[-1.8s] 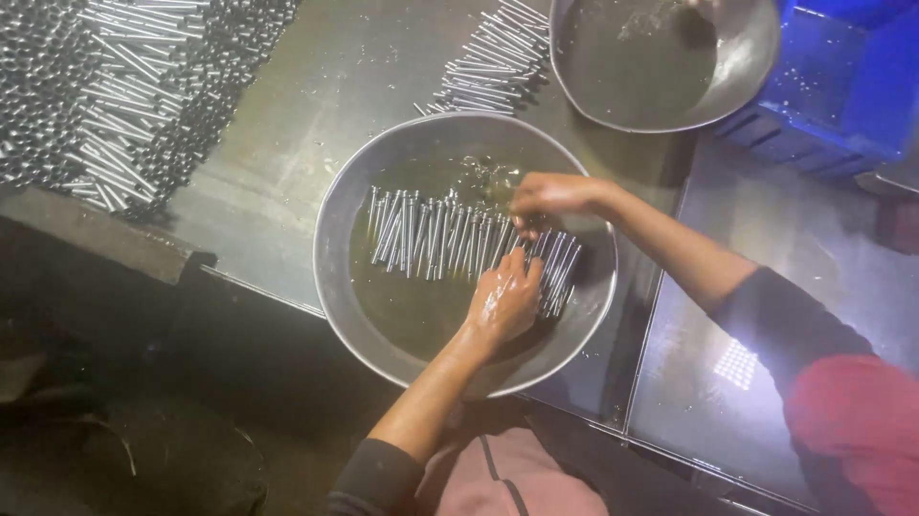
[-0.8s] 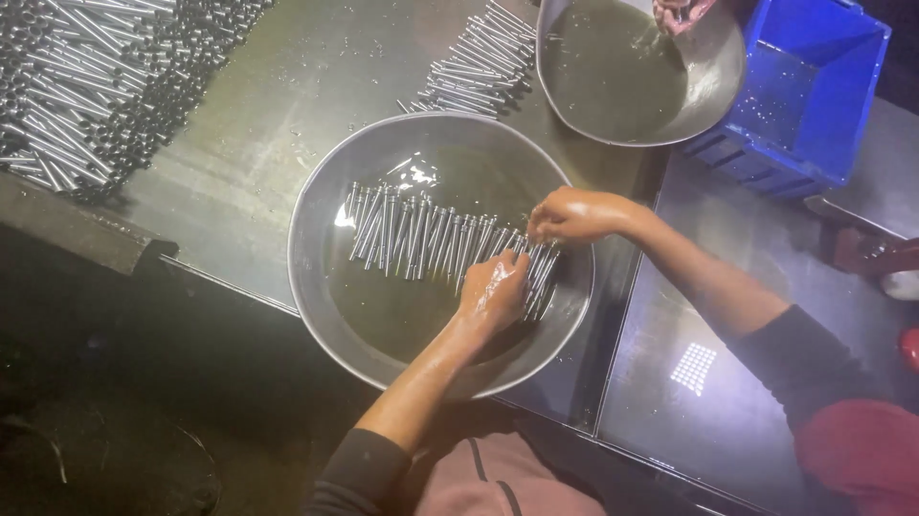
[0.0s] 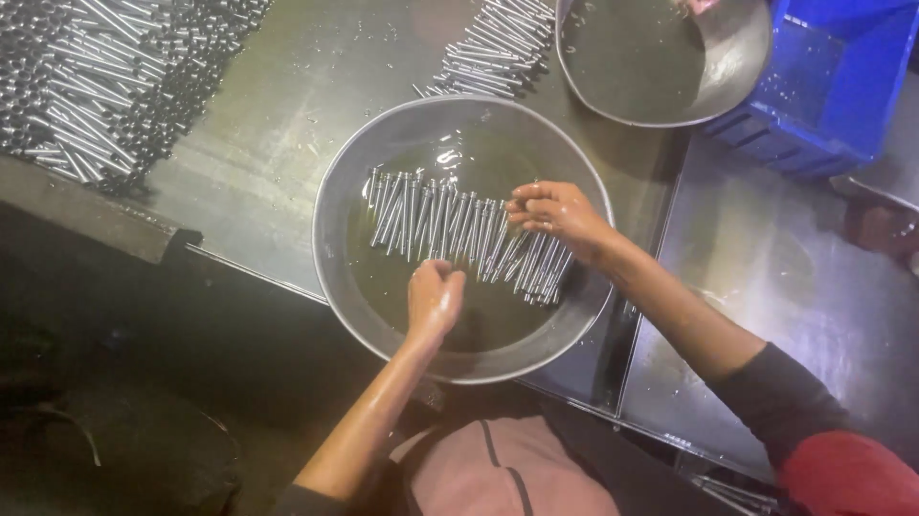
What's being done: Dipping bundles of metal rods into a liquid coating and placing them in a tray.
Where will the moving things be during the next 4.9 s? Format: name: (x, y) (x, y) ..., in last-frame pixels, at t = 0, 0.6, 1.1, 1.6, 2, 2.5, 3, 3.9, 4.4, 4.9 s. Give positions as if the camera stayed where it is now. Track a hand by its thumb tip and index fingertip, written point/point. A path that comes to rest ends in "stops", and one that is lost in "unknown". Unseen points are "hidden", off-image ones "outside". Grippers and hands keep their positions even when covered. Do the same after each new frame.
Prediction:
bundle of metal rods: (491, 238) (491, 238) (491, 238) (491, 238) (491, 238) (491, 238) (491, 238) (491, 238) (491, 238) (496, 257)
left hand: (459, 278)/(446, 275) (427, 285)/(417, 274) (425, 305)/(413, 303) (387, 247)/(394, 239) (406, 266)/(416, 275) (462, 295)/(458, 290) (483, 287)/(483, 294) (507, 241)/(474, 222) (488, 263)/(445, 218) (484, 257)/(429, 222)
right hand: (526, 209)/(515, 202) (478, 286)/(488, 306) (469, 306)/(477, 320) (445, 239)/(452, 254) (448, 268)/(451, 278) (501, 286)/(497, 292) (514, 293)/(508, 296) (543, 249)/(567, 249) (549, 271)/(574, 274) (534, 291)/(548, 284)

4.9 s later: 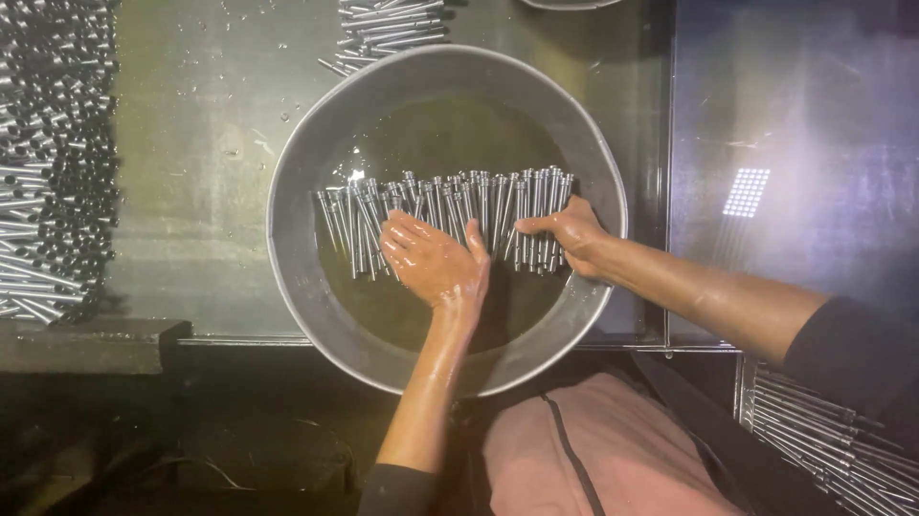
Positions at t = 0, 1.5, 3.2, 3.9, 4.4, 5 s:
bundle of metal rods: (485, 218) (484, 218) (338, 295) (509, 191) (515, 171) (543, 155)
left hand: (471, 226)/(397, 216) (489, 222)/(421, 215) (312, 249)/(328, 261) (500, 192)/(464, 188) (519, 177)/(470, 158) (538, 261)/(472, 127)
right hand: (540, 232)/(553, 216) (517, 205)/(519, 200) (362, 301)/(354, 289) (529, 189)/(543, 182) (525, 190)/(545, 166) (541, 212)/(521, 159)

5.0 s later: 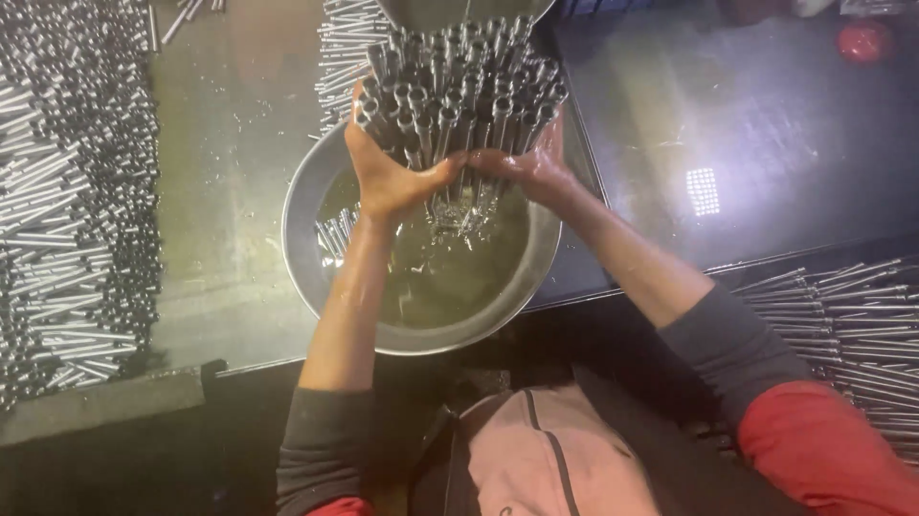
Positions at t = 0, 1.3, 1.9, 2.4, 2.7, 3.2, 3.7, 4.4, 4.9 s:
bundle of metal rods: (457, 107) (389, 44) (408, 184) (396, 15) (433, 200) (593, 125) (776, 187) (763, 214) (765, 220)
left hand: (460, 155)/(396, 79) (379, 102)/(244, 18) (399, 209)/(357, 175) (397, 126)/(239, 13) (426, 217)/(377, 175) (605, 172)/(563, 77) (766, 219)/(744, 158) (771, 236)/(760, 172) (760, 246)/(757, 176)
right hand: (470, 153)/(454, 134) (430, 115)/(428, 102) (417, 213)/(446, 164) (417, 122)/(425, 47) (443, 219)/(468, 200) (604, 196)/(625, 146) (757, 224)/(787, 186) (749, 244)/(770, 209) (750, 252)/(773, 214)

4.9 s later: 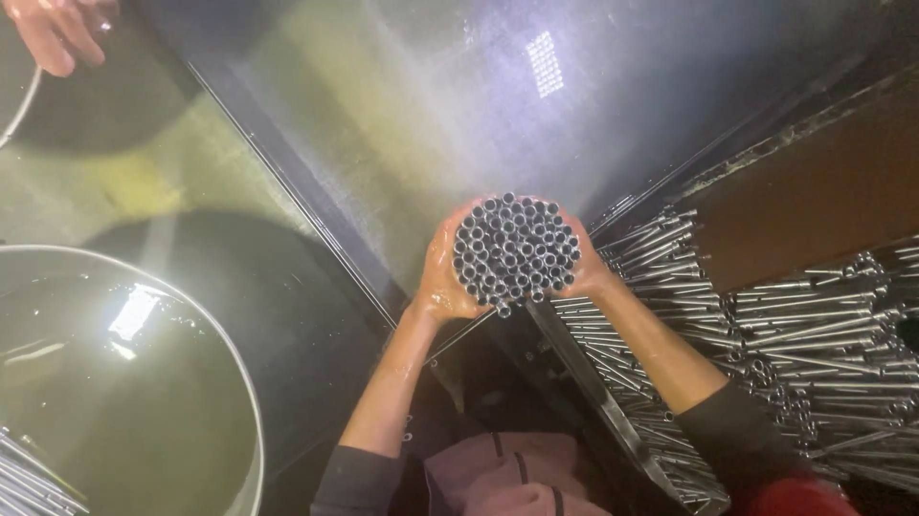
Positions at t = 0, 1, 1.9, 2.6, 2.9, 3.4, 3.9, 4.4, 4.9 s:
bundle of metal rods: (515, 251) (519, 247) (512, 232) (512, 246) (507, 238) (502, 183) (505, 192) outside outside
left hand: (514, 298)/(481, 207) (520, 290)/(486, 206) (519, 287)/(489, 195) (523, 293)/(491, 199) (507, 280)/(478, 196) (500, 231)/(468, 156) (466, 174)/(464, 165) outside outside
right hand: (518, 284)/(527, 230) (515, 297)/(519, 199) (523, 288)/(527, 192) (522, 294)/(523, 188) (512, 286)/(518, 190) (511, 225)/(518, 184) (560, 269)/(620, 182) outside outside

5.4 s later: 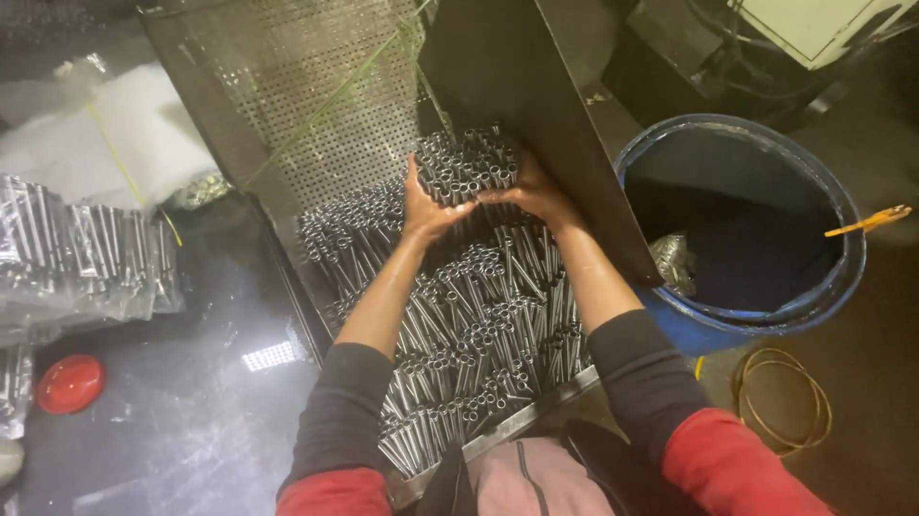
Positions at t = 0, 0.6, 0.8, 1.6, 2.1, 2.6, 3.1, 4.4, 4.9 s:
bundle of metal rods: (465, 172) (465, 176) (462, 172) (471, 182) (469, 185) (471, 200) (451, 205) (475, 204) (487, 186)
left hand: (466, 210)/(428, 162) (469, 213)/(432, 173) (468, 205)/(422, 166) (462, 205)/(429, 141) (467, 220)/(442, 167) (496, 167)/(464, 161) (491, 194)/(465, 193) (484, 181)/(472, 190) (487, 192)/(473, 185)
right hand: (488, 201)/(494, 146) (478, 203)/(504, 140) (486, 200)/(503, 151) (472, 200)/(511, 139) (480, 202)/(503, 137) (488, 172)/(489, 139) (467, 191)/(476, 161) (507, 210)/(505, 216) (490, 220)/(495, 218)

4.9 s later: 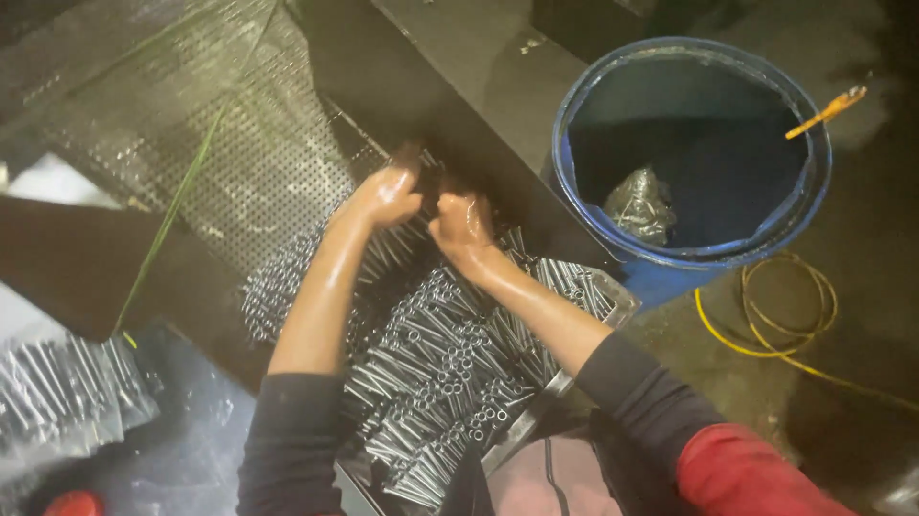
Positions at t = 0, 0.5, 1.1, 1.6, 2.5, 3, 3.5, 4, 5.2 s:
bundle of metal rods: (424, 193) (435, 193) (434, 196) (433, 197) (406, 230) stops
left hand: (419, 206)/(406, 201) (443, 191)/(419, 144) (451, 170)/(414, 135) (436, 174)/(422, 166) (408, 254)/(386, 248) (412, 237)/(405, 241) (409, 241)/(400, 226) (373, 276)/(353, 283) (361, 280)/(357, 270)
right hand: (437, 228)/(442, 225) (450, 224)/(458, 215) (456, 228)/(457, 228) (452, 255)/(458, 256) (444, 219)/(441, 199) (427, 225)/(419, 214) (397, 180)/(373, 175) (330, 216)/(338, 212) (318, 254)/(325, 231)

